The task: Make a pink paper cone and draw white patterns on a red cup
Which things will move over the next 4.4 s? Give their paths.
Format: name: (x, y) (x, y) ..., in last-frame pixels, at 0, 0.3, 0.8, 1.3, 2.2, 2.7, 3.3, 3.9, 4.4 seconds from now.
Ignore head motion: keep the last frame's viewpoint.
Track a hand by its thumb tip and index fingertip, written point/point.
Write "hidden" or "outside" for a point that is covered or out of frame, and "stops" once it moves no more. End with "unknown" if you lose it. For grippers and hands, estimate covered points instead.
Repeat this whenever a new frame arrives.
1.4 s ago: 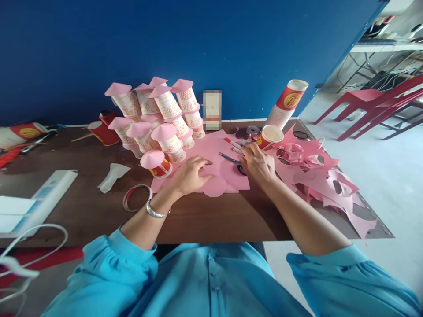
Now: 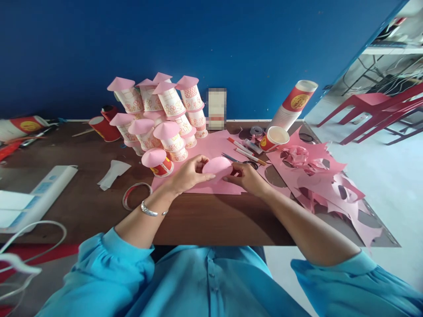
pink paper cone: (217, 166) (215, 168) (217, 171) (219, 174) (220, 174) (220, 175) (218, 177) (219, 181) (218, 181)
left hand: (218, 178)/(211, 166) (212, 162)/(206, 168) (212, 167)/(205, 172) (217, 170)/(210, 175) (220, 172)/(212, 176) (220, 171)/(215, 174) (223, 184)/(212, 183) (218, 188)/(216, 187) unknown
right hand: (217, 177)/(227, 178) (218, 175)/(226, 178) (221, 171)/(229, 177) (220, 170)/(231, 176) (223, 170)/(229, 172) (223, 170)/(227, 160) (219, 173)/(225, 161) (217, 175)/(221, 182) (220, 171)/(222, 183)

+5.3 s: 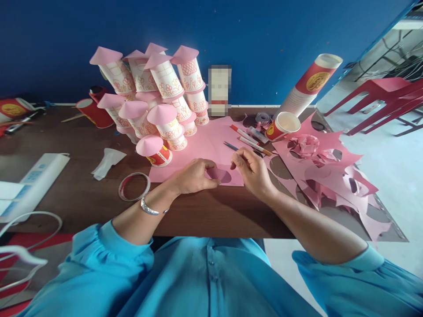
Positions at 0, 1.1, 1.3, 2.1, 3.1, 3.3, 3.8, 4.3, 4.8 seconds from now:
pink paper cone: (220, 175) (217, 170) (220, 166) (218, 170) (217, 167) stops
left hand: (219, 181)/(213, 181) (221, 179)/(214, 175) (217, 165)/(212, 166) (218, 166)/(213, 169) (217, 162)/(213, 166) (217, 162)/(214, 166) (215, 158)/(209, 163) stops
right hand: (228, 154)/(232, 168) (218, 168)/(228, 175) (225, 162)/(229, 170) (223, 167)/(223, 175) (227, 167)/(225, 168) (225, 165)/(227, 169) (233, 156)/(229, 165) (237, 150)/(228, 165) (236, 150)/(227, 167)

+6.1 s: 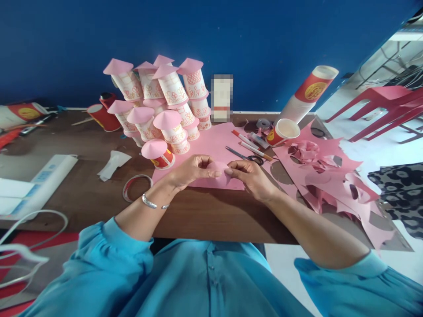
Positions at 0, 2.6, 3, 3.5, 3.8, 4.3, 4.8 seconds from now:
pink paper cone: (220, 174) (218, 170) (221, 166) (215, 152) (212, 155) (190, 178) (157, 186)
left hand: (225, 177)/(213, 171) (216, 153)/(208, 164) (212, 152)/(211, 155) (210, 150)/(204, 155) (212, 151)/(205, 153) (187, 181)/(182, 174) (152, 190)/(151, 184)
right hand: (221, 170)/(229, 178) (225, 171)/(226, 174) (230, 167)/(232, 171) (228, 161)/(227, 159) (228, 166)/(226, 166) (227, 168)/(225, 170) (226, 171)/(222, 169)

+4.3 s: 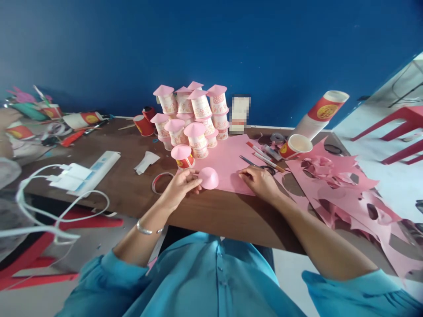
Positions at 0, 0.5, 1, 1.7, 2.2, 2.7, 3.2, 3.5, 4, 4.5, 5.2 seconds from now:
pink paper cone: (208, 178) (180, 182) (184, 181) (174, 179) stops
left hand: (206, 180)/(201, 174) (177, 184)/(175, 180) (179, 182)/(178, 178) (162, 174)/(161, 174) (195, 182)/(198, 185) (217, 179)/(222, 175) (216, 178)/(222, 173) (215, 179)/(222, 174) (216, 180)/(222, 175) (216, 180)/(221, 175) (216, 197)/(223, 193)
right hand: (241, 174)/(238, 176) (239, 177)/(235, 175) (237, 177)/(235, 176) (234, 138)/(233, 152) (221, 167)/(223, 170) (229, 161)/(228, 162) (262, 148)/(261, 150) (249, 156)/(250, 157) (251, 159)/(248, 160) (252, 163)/(248, 161) (247, 163)/(242, 160)

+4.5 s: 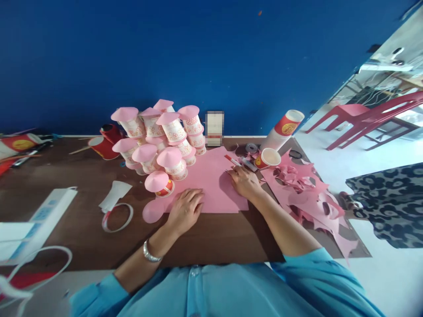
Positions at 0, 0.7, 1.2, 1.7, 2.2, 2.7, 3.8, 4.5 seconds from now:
red paper cup with gold emblem: (268, 159) (268, 159) (268, 157) (237, 151) (203, 169) (211, 176) (217, 177) (223, 167)
white paint pen with brown end: (247, 175) (247, 175) (247, 175) (247, 175) (247, 175) (247, 175) (242, 172) (228, 182)
left hand: (200, 202)/(204, 196) (202, 222)/(209, 215) (202, 220)/(208, 214) (219, 197)/(214, 174) (190, 165)/(213, 163) (205, 175)/(214, 172) (217, 180)/(214, 170) (217, 179)/(213, 167)
right hand: (232, 176)/(228, 174) (227, 179)/(223, 175) (248, 168)/(244, 168) (249, 159)/(243, 171) (221, 183)/(219, 186) (221, 198)/(220, 179) (240, 173)/(238, 168) (228, 183)/(226, 181)

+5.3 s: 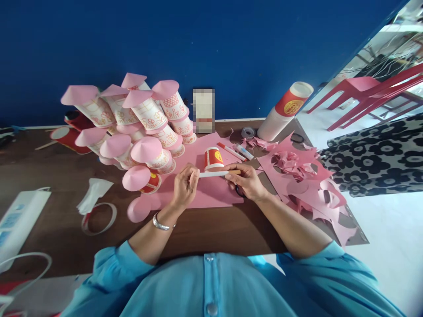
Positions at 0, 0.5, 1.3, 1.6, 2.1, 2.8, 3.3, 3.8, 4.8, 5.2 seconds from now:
red paper cup with gold emblem: (213, 159) (213, 159) (211, 166) (206, 159) (205, 158) (198, 154) (199, 157) (200, 157) (212, 165) (216, 164)
white paint pen with brown end: (219, 173) (217, 175) (223, 163) (235, 164) (235, 170) (237, 165) (227, 177) (229, 178) (233, 162) (213, 177)
left hand: (197, 169)/(194, 182) (197, 169)/(195, 181) (197, 171)/(200, 163) (192, 167)/(195, 159) (191, 168)/(195, 158) (202, 167)/(200, 174) (207, 170)/(206, 176) (205, 168)/(204, 179) (197, 176)/(200, 159) (205, 173)/(209, 172)
right hand: (225, 175)/(221, 174) (220, 176)/(218, 175) (229, 168)/(226, 165) (238, 167)/(236, 169) (236, 175)/(232, 176) (240, 175)/(236, 174) (230, 185)/(223, 185) (232, 185)/(226, 185) (238, 164)/(234, 164) (219, 181)/(215, 179)

